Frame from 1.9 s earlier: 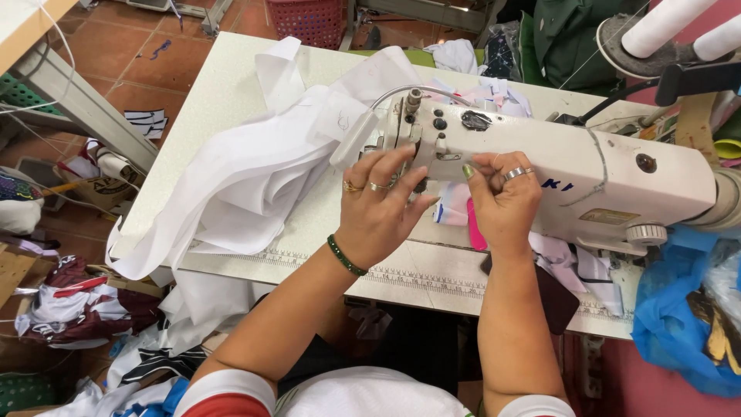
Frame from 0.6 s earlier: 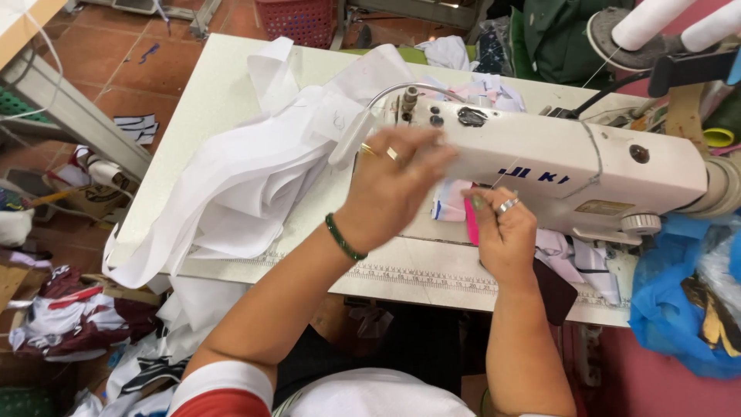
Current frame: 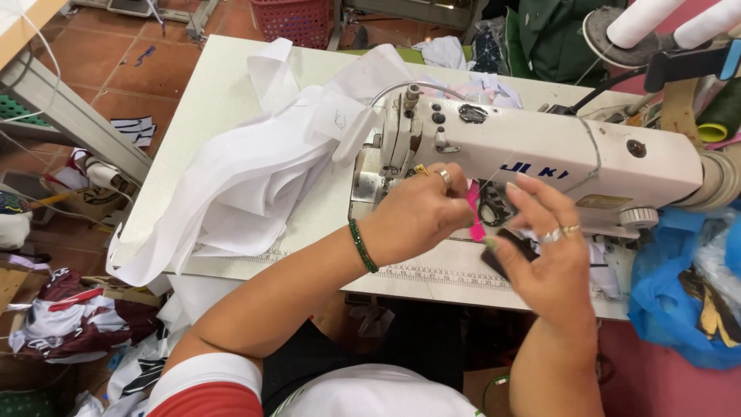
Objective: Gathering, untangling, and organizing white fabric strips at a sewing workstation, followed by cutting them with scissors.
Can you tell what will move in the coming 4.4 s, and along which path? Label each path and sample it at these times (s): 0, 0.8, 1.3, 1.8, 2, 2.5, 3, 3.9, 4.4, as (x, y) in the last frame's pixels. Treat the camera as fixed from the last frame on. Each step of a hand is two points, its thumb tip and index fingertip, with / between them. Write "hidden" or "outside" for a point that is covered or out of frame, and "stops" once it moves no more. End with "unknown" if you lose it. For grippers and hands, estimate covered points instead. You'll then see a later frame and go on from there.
white sewing thread: (477, 199) (463, 197) (456, 158) (452, 154) (453, 155) (453, 157) (443, 164) (442, 159) (434, 220)
left hand: (470, 216)/(460, 222) (455, 188)/(441, 194) (432, 147)/(453, 137) (436, 155)/(452, 146) (442, 155)/(447, 151) (449, 151)/(449, 154) (428, 156)/(442, 144) (435, 146)/(440, 148) (425, 256)/(420, 261)
right hand: (493, 233)/(511, 189) (465, 200)/(462, 204) (460, 162)/(462, 164) (457, 158)/(460, 159) (455, 156)/(460, 157) (461, 169)/(485, 142) (449, 168)/(450, 169) (439, 158)/(445, 160) (455, 210)/(426, 190)

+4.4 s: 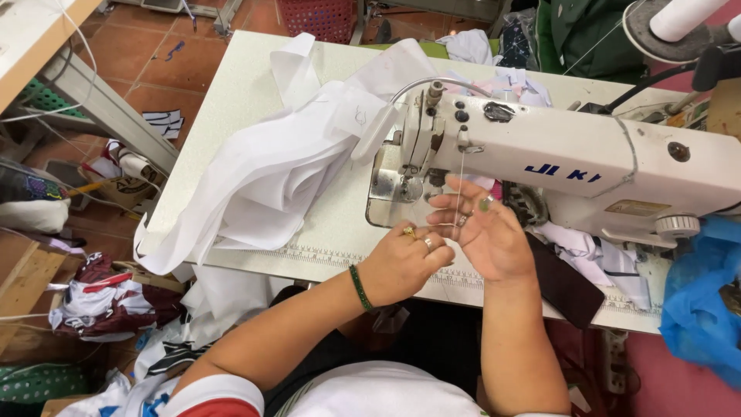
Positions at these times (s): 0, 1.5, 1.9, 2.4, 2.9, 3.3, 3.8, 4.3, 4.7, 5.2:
white sewing thread: (457, 214) (479, 220) (496, 244) (485, 235) (472, 236) (464, 229) (479, 235) (455, 232) (455, 232) (380, 286)
left hand: (446, 251)/(441, 256) (468, 253)/(477, 240) (478, 243)/(483, 226) (475, 229)/(482, 224) (466, 223)/(465, 224) (460, 220)/(458, 224) (455, 232)/(454, 232) (413, 202)/(400, 192) (408, 223)/(405, 222) (361, 333)/(355, 350)
right hand: (481, 205)/(451, 183) (486, 217)/(474, 213) (515, 258)/(510, 245) (489, 244)/(483, 241) (479, 242)/(477, 243) (469, 229)/(469, 231) (516, 234)/(517, 238) (504, 244)/(506, 247) (505, 235)/(512, 221) (402, 229)/(396, 217)

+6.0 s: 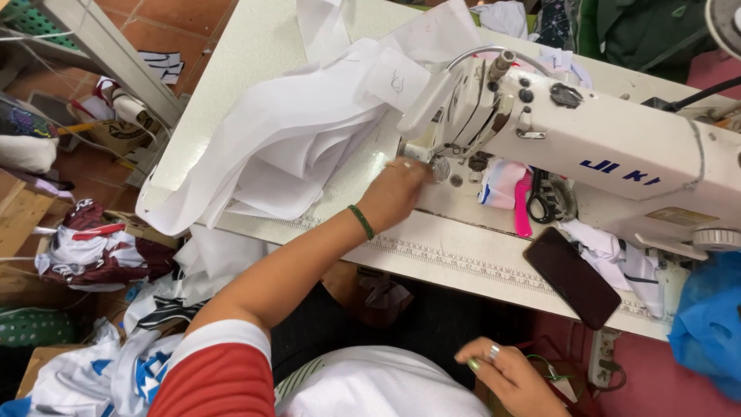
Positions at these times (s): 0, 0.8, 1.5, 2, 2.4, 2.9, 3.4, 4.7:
black-handled scissors: (543, 199) (543, 199) (543, 199) (543, 199) (543, 199) (543, 199) (543, 199) (568, 284)
white sewing thread: (442, 272) (458, 302) (453, 297) (426, 300) (440, 313) (441, 334) (485, 308) (435, 306)
left hand: (416, 182)/(434, 181) (353, 209)/(349, 213) (421, 211)/(429, 215) (417, 249)/(421, 247) (419, 249)/(419, 252) (423, 329)/(424, 331) (457, 275)/(465, 259) (402, 213)/(404, 216)
right hand: (474, 360)/(456, 362) (476, 351)/(460, 347) (609, 310)/(588, 295) (541, 61)/(555, 72) (552, 55)/(582, 66) (464, 254)/(462, 257) (503, 335)/(495, 336) (568, 349)/(600, 295)

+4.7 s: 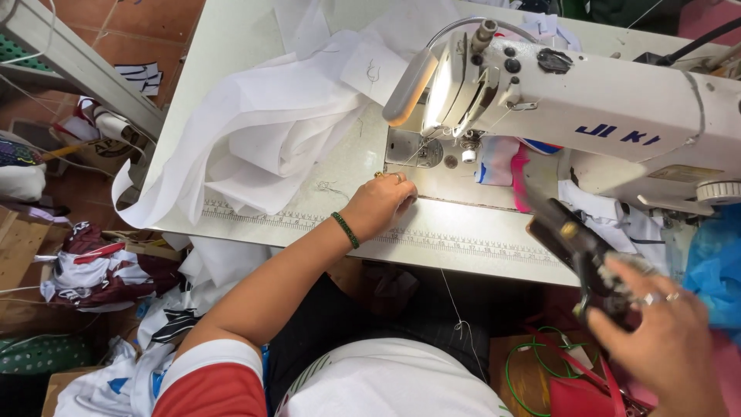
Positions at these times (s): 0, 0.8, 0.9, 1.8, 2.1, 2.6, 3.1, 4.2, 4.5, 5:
black-handled scissors: (582, 255) (523, 199) (503, 176) hidden hidden hidden hidden hidden hidden hidden
white sewing thread: (448, 290) (453, 302) (461, 321) hidden hidden hidden hidden hidden hidden hidden
left hand: (405, 200)/(408, 202) (407, 178)/(406, 186) (410, 168)/(408, 170) (413, 145)/(416, 147) (416, 144)/(417, 147) (418, 143)/(417, 146) (415, 142)/(417, 145) stops
right hand: (588, 320)/(616, 262) (528, 223)/(530, 200) (501, 188)/(508, 170) (448, 160)/(451, 166) (428, 146)/(433, 137) (436, 152)/(438, 141) (432, 149)/(435, 139) (433, 147)/(437, 137) (435, 149)/(439, 139) (440, 157)/(441, 146)

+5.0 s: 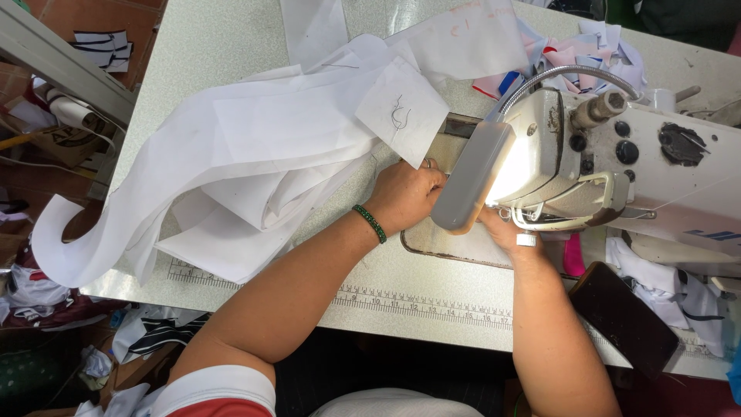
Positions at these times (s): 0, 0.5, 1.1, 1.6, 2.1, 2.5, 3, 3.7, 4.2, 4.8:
left hand: (438, 190)/(439, 195) (439, 190)/(442, 194) (438, 190)/(438, 197) (435, 190)/(430, 197) (434, 194)/(431, 201) (458, 260)/(444, 254) (405, 172)/(401, 176) (427, 195)/(419, 200) (439, 227)/(432, 224) (452, 205)/(445, 185)
right hand: (468, 204)/(469, 187) (465, 198)/(467, 181) (461, 199)/(464, 191) (468, 211)/(471, 205) (453, 199)/(462, 181) (475, 269)/(471, 265) (480, 222)/(457, 209) (479, 206)/(482, 208) (479, 229)/(453, 216) (472, 207)/(462, 198)

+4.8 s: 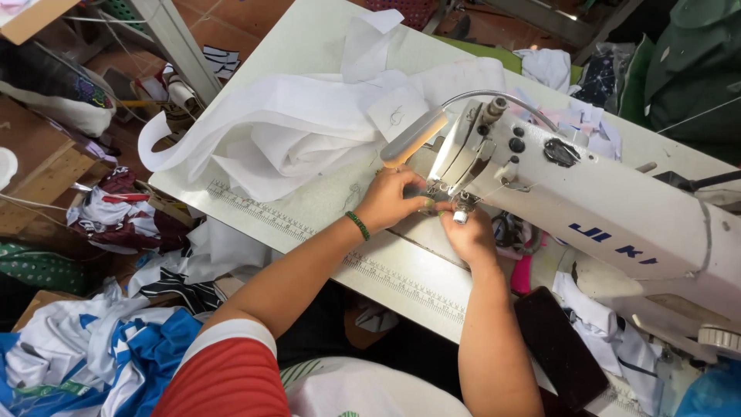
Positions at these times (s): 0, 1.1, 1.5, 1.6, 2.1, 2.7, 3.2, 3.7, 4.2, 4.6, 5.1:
bunch of white fabric strips: (299, 131) (299, 131) (299, 131) (291, 124) (271, 165) (270, 153) (272, 157) (280, 150) (272, 154) (298, 153) (257, 135)
left hand: (424, 203)/(423, 187) (426, 203)/(422, 203) (359, 159)/(361, 158) (334, 114)/(339, 90) (279, 196)/(282, 153) (253, 188)/(267, 141) (245, 175)/(253, 128) (266, 174)/(270, 120) (238, 132)/(256, 125) (273, 148)/(278, 145) (165, 116)/(159, 100)
right hand: (444, 215)/(439, 207) (444, 212)/(442, 208) (445, 209)/(446, 207) (441, 219)/(465, 238) (370, 156)/(342, 114) (409, 133)/(420, 76) (321, 153)/(325, 133) (322, 139)/(334, 120) (297, 169)/(277, 148) (308, 180)/(305, 161) (284, 183)/(283, 164)

